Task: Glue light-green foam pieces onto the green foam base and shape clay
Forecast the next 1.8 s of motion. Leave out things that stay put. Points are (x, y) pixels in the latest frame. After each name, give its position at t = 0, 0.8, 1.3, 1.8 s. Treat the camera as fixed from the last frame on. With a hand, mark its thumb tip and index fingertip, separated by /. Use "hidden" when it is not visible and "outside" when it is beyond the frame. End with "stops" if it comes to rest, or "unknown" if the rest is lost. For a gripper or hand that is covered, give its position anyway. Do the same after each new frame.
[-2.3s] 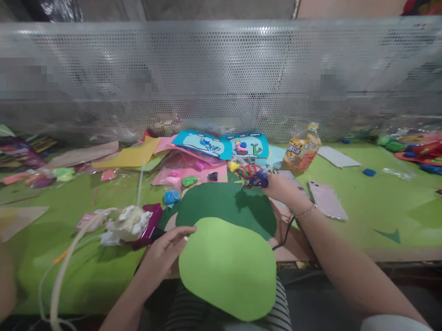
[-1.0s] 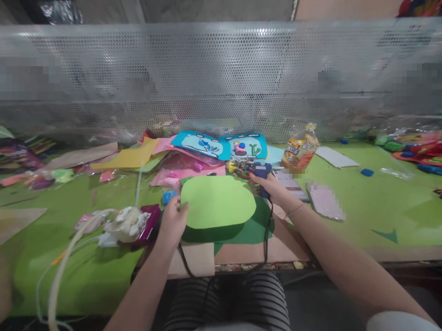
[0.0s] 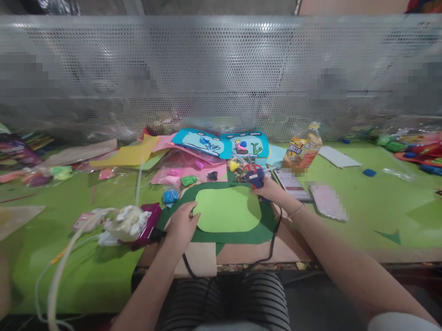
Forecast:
dark blue hot glue gun: (253, 177) (256, 178) (255, 178) (264, 170)
left hand: (197, 213)/(198, 204) (197, 214)/(200, 202) (192, 216)/(197, 201) (239, 230)/(233, 207)
right hand: (250, 192)/(254, 185) (254, 194)/(257, 187) (253, 193)/(256, 186) (256, 176)/(258, 172)

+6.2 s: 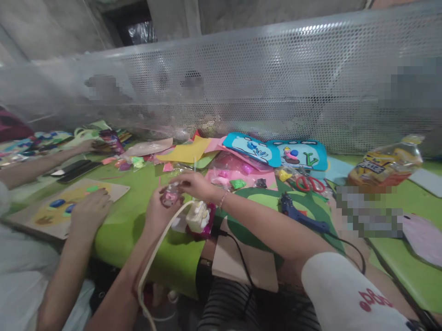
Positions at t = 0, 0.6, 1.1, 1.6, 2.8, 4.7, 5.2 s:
right hand: (178, 188)/(170, 186) (181, 187)/(179, 187) (182, 190)/(178, 187) (188, 187)/(175, 192) (304, 223)/(298, 212) unknown

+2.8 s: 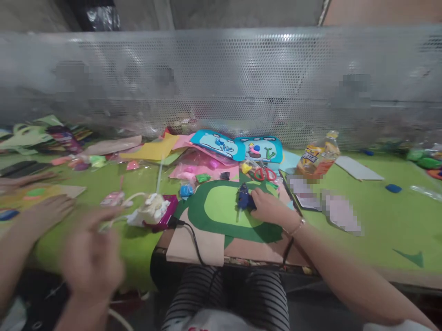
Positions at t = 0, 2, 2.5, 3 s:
dark blue hot glue gun: (245, 199) (253, 203) stops
smartphone in pink case: (341, 211) hidden hidden (161, 152)
thin white charging cable: hidden (94, 254) (94, 254) (104, 272)
left hand: (117, 225)/(126, 207) (117, 200)/(112, 208) unknown

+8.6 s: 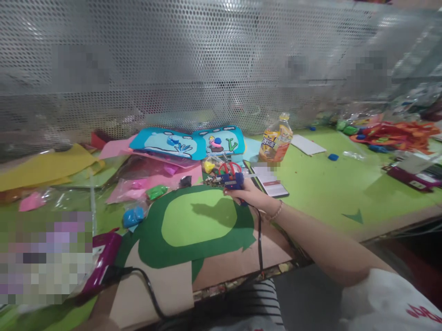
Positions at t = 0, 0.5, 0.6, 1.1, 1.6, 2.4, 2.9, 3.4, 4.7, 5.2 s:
light-green foam oval: (199, 216) (199, 216) (199, 216) (199, 216) (197, 213) (191, 196) (191, 197) (192, 196) (198, 214) (198, 214)
dark blue hot glue gun: (233, 181) (236, 179) (239, 177) (238, 180) (238, 173) (230, 186) (234, 184) (235, 184) (246, 170) (245, 172)
right hand: (225, 194)/(230, 196) (230, 189)/(230, 192) (231, 188)/(231, 190) (232, 188)/(232, 190) (234, 182)/(235, 183) (224, 197)/(233, 198) (226, 194)/(235, 196) (229, 195)/(232, 192) (237, 178)/(241, 185) (235, 179)/(239, 184)

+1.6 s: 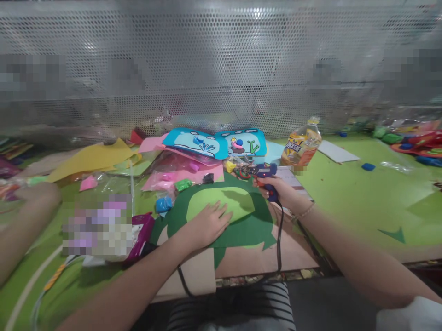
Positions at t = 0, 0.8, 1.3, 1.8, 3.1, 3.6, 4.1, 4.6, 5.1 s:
light-green foam oval: (221, 206) (215, 190) (216, 191) (217, 190) (221, 208) (221, 208) (221, 208) (221, 208) (216, 201)
dark blue hot glue gun: (262, 173) (253, 185) (256, 183) (256, 184) (270, 170) (269, 173) (269, 172) (267, 174) (266, 193)
left hand: (227, 225)/(232, 218) (207, 195)/(210, 194) (209, 195)/(210, 194) (209, 195)/(212, 193) (243, 208)/(239, 197) (252, 211)/(242, 191) (251, 231)/(246, 199) (236, 228)/(239, 216) (225, 206)/(221, 213)
right hand: (258, 181)/(258, 182) (246, 195)/(254, 197) (248, 193)/(256, 195) (250, 194)/(253, 191) (261, 177)/(263, 185) (258, 178)/(262, 185) (259, 178)/(262, 184) (258, 181)/(260, 187) (265, 208)/(267, 208)

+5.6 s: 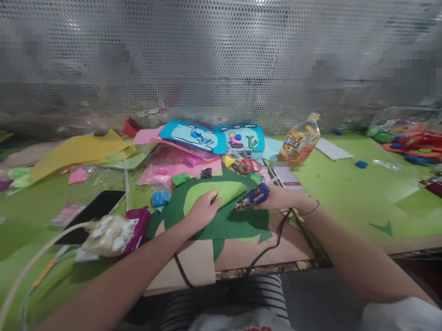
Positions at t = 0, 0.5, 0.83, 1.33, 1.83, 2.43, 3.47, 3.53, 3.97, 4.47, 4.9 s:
dark blue hot glue gun: (255, 197) (264, 187) (263, 183) (258, 187) (265, 188) (279, 166) (285, 163) (286, 163) (274, 167) (272, 168) (262, 195)
left hand: (221, 199)/(215, 204) (223, 201)/(218, 207) (221, 199)/(215, 206) (220, 197)/(216, 205) (223, 199)/(224, 207) (237, 214)/(239, 204) (253, 215)/(247, 194) (253, 216)/(246, 195) (239, 228)/(234, 202) (228, 215)/(226, 217) (227, 211)/(227, 215)
right hand: (255, 208)/(251, 203) (264, 197)/(261, 193) (260, 195)/(259, 191) (259, 196)/(260, 195) (269, 199)/(269, 196) (265, 172)/(269, 179) (268, 168)/(274, 176) (268, 168)/(274, 176) (262, 175)/(268, 181) (261, 177)/(266, 182) (262, 209)/(260, 207)

